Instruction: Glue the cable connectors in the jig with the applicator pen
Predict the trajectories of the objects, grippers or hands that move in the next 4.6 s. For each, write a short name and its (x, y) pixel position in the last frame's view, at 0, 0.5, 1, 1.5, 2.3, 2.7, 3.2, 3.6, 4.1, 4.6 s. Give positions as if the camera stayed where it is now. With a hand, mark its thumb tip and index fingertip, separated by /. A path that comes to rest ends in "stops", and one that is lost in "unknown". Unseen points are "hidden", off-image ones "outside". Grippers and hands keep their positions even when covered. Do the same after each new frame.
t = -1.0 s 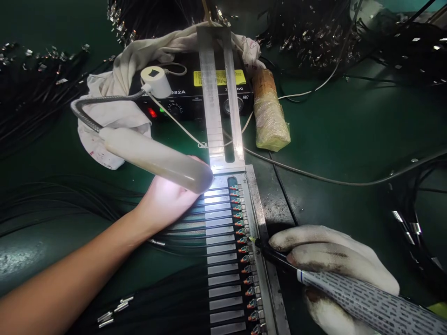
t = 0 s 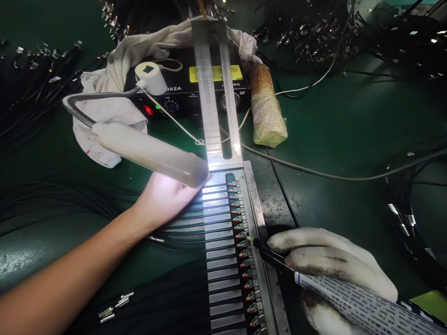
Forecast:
applicator pen with patterned grey barrel: (347, 295) (352, 300) (348, 294) (346, 292) (354, 303) (358, 326) (355, 319) (359, 324) (361, 325) (364, 321)
right hand: (296, 284)/(290, 268) (308, 299)/(295, 278) (297, 290)/(291, 269) (296, 284)/(290, 267) (306, 298)/(297, 274) outside/(301, 297) (304, 305)/(297, 287) (322, 326)/(302, 295) (307, 304)/(301, 295) (307, 296)/(298, 287)

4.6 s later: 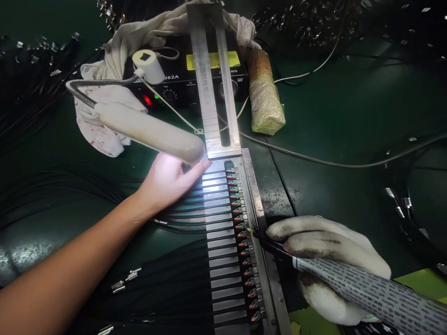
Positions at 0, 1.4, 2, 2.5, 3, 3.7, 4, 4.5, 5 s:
applicator pen with patterned grey barrel: (347, 281) (344, 282) (346, 287) (367, 323) (349, 312) (364, 325) (362, 323) (357, 314) (354, 307)
left hand: (209, 164)/(204, 162) (208, 164)/(203, 159) (209, 165)/(204, 160) (204, 207)/(207, 179) (254, 334)/(240, 260) (253, 327)/(242, 260) stops
right hand: (298, 265)/(289, 255) (298, 279)/(290, 259) (295, 281)/(290, 262) (309, 308)/(304, 282) (293, 297)/(287, 273) (299, 301)/(291, 280) (301, 300)/(291, 280) (298, 297)/(291, 276) (295, 295)/(290, 271)

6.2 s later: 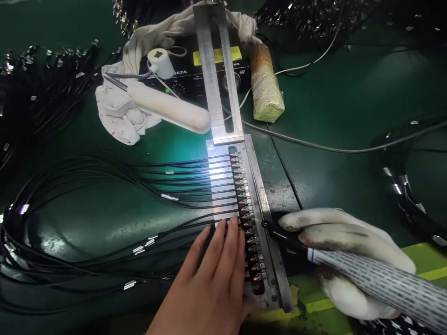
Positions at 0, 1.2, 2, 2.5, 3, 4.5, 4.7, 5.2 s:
applicator pen with patterned grey barrel: (356, 271) (349, 268) (341, 260) (335, 255) (334, 251) (353, 283) (355, 283) (351, 281)
left hand: (254, 290)/(243, 235) (254, 278)/(246, 236) (254, 277)/(247, 236) (255, 276)/(247, 234) (256, 278)/(247, 235) (254, 288)/(251, 247) (253, 286)/(250, 247) (251, 285)/(250, 246)
right hand: (305, 263)/(302, 242) (297, 260)/(288, 240) (295, 260)/(290, 242) (294, 256)/(290, 235) (293, 252)/(288, 232) (301, 273)/(294, 254) (302, 276)/(295, 254) (298, 274)/(294, 253)

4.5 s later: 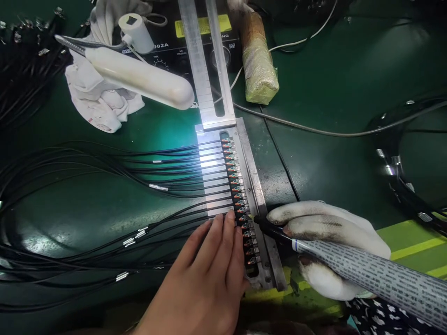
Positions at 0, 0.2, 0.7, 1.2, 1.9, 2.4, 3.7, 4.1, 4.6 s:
applicator pen with patterned grey barrel: (347, 262) (349, 263) (345, 261) (345, 257) (366, 294) (356, 282) (365, 291) (364, 285) (376, 294)
left hand: (248, 273)/(245, 233) (247, 271)/(244, 234) (245, 270)/(244, 233) (247, 271)/(245, 232) (239, 289)/(247, 251) (242, 289)/(247, 250) (240, 282)/(246, 249) (248, 283)/(244, 248) (245, 277)/(242, 246)
right hand: (294, 256)/(287, 238) (295, 259)/(288, 238) (292, 257)/(288, 237) (291, 252)/(285, 232) (304, 275)/(299, 256) (295, 267)/(289, 248) (299, 267)/(290, 250) (295, 266)/(288, 247) (299, 271)/(292, 255)

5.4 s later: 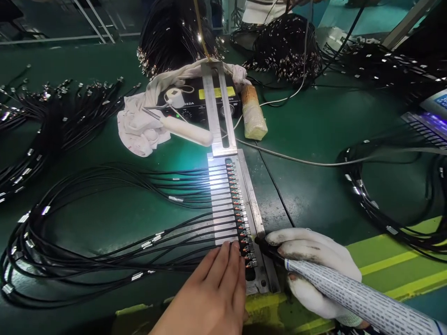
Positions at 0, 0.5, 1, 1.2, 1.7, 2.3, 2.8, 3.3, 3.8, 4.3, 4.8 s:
applicator pen with patterned grey barrel: (341, 289) (337, 282) (339, 286) (339, 285) (335, 281) (328, 273) (327, 272) (339, 301) (339, 298) (341, 301) (337, 295)
left hand: (250, 300)/(245, 262) (246, 293)/(245, 262) (244, 294)/(247, 261) (244, 295)/(247, 261) (248, 295)/(247, 260) (241, 292)/(247, 262) (246, 293)/(247, 259) (253, 305)/(247, 267) (255, 308)/(247, 268) (255, 306)/(246, 268) (251, 300)/(246, 266)
right hand: (288, 276)/(282, 258) (285, 269)/(277, 252) (287, 271)/(278, 256) (288, 271)/(280, 256) (289, 270)/(281, 256) (288, 265)/(279, 251) (285, 264)/(278, 248) (290, 281)/(281, 267) (287, 278)/(279, 263) (293, 281)/(282, 268) (289, 279)/(282, 264)

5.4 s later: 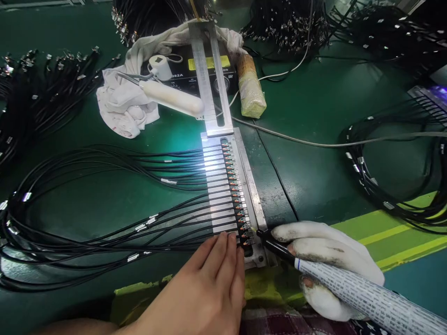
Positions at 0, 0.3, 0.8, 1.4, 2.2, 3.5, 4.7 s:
applicator pen with patterned grey barrel: (347, 288) (342, 289) (345, 295) (344, 294) (343, 287) (355, 310) (354, 308)
left hand: (244, 288)/(246, 253) (246, 287)/(246, 253) (248, 289)/(245, 252) (246, 289)/(245, 253) (243, 283)/(245, 254) (252, 299)/(249, 261) (250, 297)/(250, 261)
right hand: (298, 269)/(291, 255) (289, 265)/(281, 256) (295, 272)/(285, 261) (295, 273)/(286, 262) (292, 265)/(282, 253) (297, 279)/(285, 266) (300, 281)/(289, 271)

